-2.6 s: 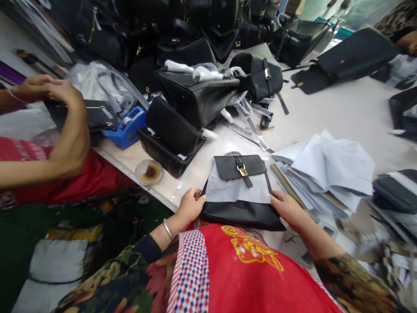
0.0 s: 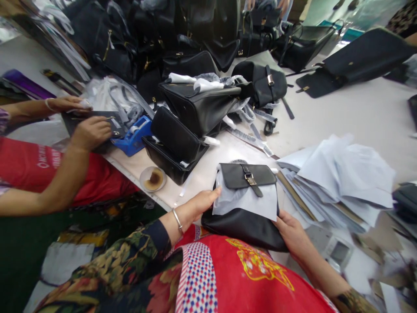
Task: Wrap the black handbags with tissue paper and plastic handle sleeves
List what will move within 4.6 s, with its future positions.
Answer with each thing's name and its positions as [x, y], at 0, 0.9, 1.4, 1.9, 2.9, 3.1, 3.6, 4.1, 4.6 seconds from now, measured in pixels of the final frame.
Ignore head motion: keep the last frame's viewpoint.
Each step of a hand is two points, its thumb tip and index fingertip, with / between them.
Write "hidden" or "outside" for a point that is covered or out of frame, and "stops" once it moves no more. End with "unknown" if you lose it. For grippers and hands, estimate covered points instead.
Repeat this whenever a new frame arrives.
black handbag with gold buckle: [245, 204] [240, 198] [240, 195] [241, 196] [240, 197] [239, 195] stops
white tissue paper sheet: [245, 200] [241, 189] [239, 187] [243, 190] [239, 191] [238, 189] [240, 193] [249, 189] [249, 188]
left hand: [224, 188]/[225, 203] [219, 188]/[219, 190] [218, 188]/[219, 189] [220, 187]/[216, 192] [221, 186]/[220, 192] [220, 185]/[218, 192] [249, 198]/[245, 168] [246, 202]/[244, 171] [245, 202]/[243, 170]
right hand: [266, 216]/[261, 210] [264, 206]/[260, 206] [260, 192]/[268, 194] [271, 192]/[271, 198] [236, 190]/[234, 170] [233, 191]/[231, 170] [240, 193]/[238, 173] [265, 157]/[268, 149] [270, 145]/[269, 140]

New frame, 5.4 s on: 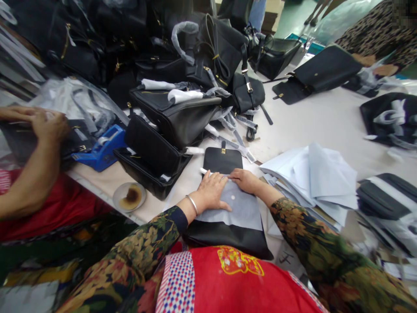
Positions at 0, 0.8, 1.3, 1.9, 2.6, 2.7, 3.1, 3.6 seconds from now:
black handbag with gold buckle: [226, 207] [226, 204] [227, 214] [225, 215] [226, 216] [226, 217] [230, 219] [225, 216]
white tissue paper sheet: [235, 204] [233, 202] [235, 208] [226, 212] [222, 214] [221, 214] [233, 213] [225, 209]
left hand: [232, 211]/[229, 179] [231, 210]/[228, 180] [230, 210]/[230, 179] [221, 197]/[222, 192] [213, 210]/[206, 204] [212, 212]/[210, 209] [214, 202]/[223, 210] [215, 193]/[216, 196]
right hand: [233, 179]/[227, 179] [220, 150]/[225, 148] [230, 178]/[228, 178] [238, 198]/[234, 196] [236, 209]/[229, 203] [236, 208]/[231, 202] [248, 205]/[242, 202] [236, 219]/[235, 202]

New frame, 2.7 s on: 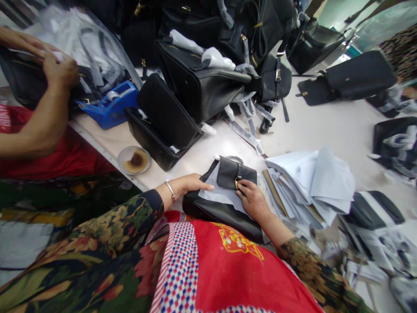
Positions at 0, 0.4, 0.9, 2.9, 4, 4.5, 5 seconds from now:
white tissue paper sheet: [223, 194] [236, 194] [228, 190] [242, 206] [238, 204] stops
left hand: [216, 189]/[212, 187] [222, 180]/[227, 189] [223, 173]/[222, 176] [231, 208]/[236, 205] [229, 211]/[227, 207] unknown
right hand: [238, 191]/[233, 185] [250, 190]/[245, 187] [235, 201]/[238, 186] [241, 186]/[239, 189] [238, 192]/[241, 191] [239, 196]/[235, 191] [242, 189]/[244, 193]

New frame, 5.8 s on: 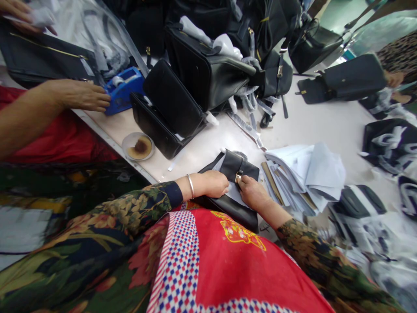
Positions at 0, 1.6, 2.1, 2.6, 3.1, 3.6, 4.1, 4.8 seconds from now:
white tissue paper sheet: [234, 190] [244, 191] [238, 189] [240, 188] stops
left hand: [229, 192]/[222, 191] [239, 185]/[238, 183] [241, 177]/[238, 177] [244, 175]/[239, 176] [243, 182]/[240, 182] stops
right hand: [241, 187]/[238, 184] [252, 189]/[250, 189] stops

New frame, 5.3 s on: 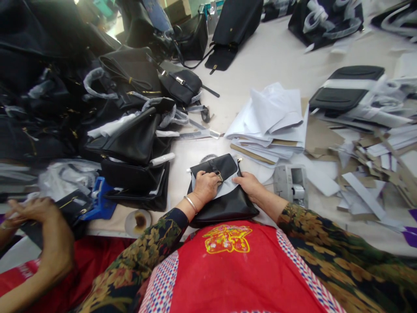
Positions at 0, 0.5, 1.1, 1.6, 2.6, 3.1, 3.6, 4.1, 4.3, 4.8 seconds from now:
black handbag with gold buckle: [221, 189] [220, 188] [220, 188] [220, 188] [220, 189] [219, 187] [217, 190] [195, 179] [196, 182] [193, 195]
white tissue paper sheet: [225, 187] [226, 187] [220, 188] [223, 188] [226, 188] [224, 187] [216, 189] [206, 197] [204, 199] [200, 216]
left hand: [219, 182]/[221, 183] [220, 183]/[221, 185] [216, 173]/[215, 177] [219, 177]/[217, 180] [220, 183]/[222, 181] [216, 180]/[220, 178] [194, 179]/[193, 188] [165, 175]/[165, 167] [163, 173]/[167, 168] [162, 183]/[165, 176]

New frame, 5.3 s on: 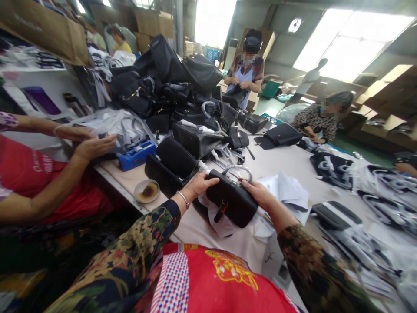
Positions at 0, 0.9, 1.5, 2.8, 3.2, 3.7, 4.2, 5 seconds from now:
black handbag with gold buckle: [228, 202] [236, 197] [231, 200] [235, 201] [233, 200] [231, 196] [231, 197] [234, 195]
white tissue paper sheet: [220, 221] [221, 214] [216, 208] [219, 210] [217, 209] [216, 203] [214, 203] [221, 205]
left hand: [220, 181]/[217, 179] [232, 176]/[229, 175] [204, 193]/[208, 187] [204, 190]/[204, 192] [200, 194]/[202, 194] [206, 191]/[207, 194] stops
right hand: [241, 183]/[239, 181] [250, 181]/[248, 182] [252, 181]/[254, 181] [256, 183]/[260, 185] [256, 182]/[260, 184] [254, 179]/[258, 185] [264, 187]/[271, 186] [234, 231]/[237, 227]

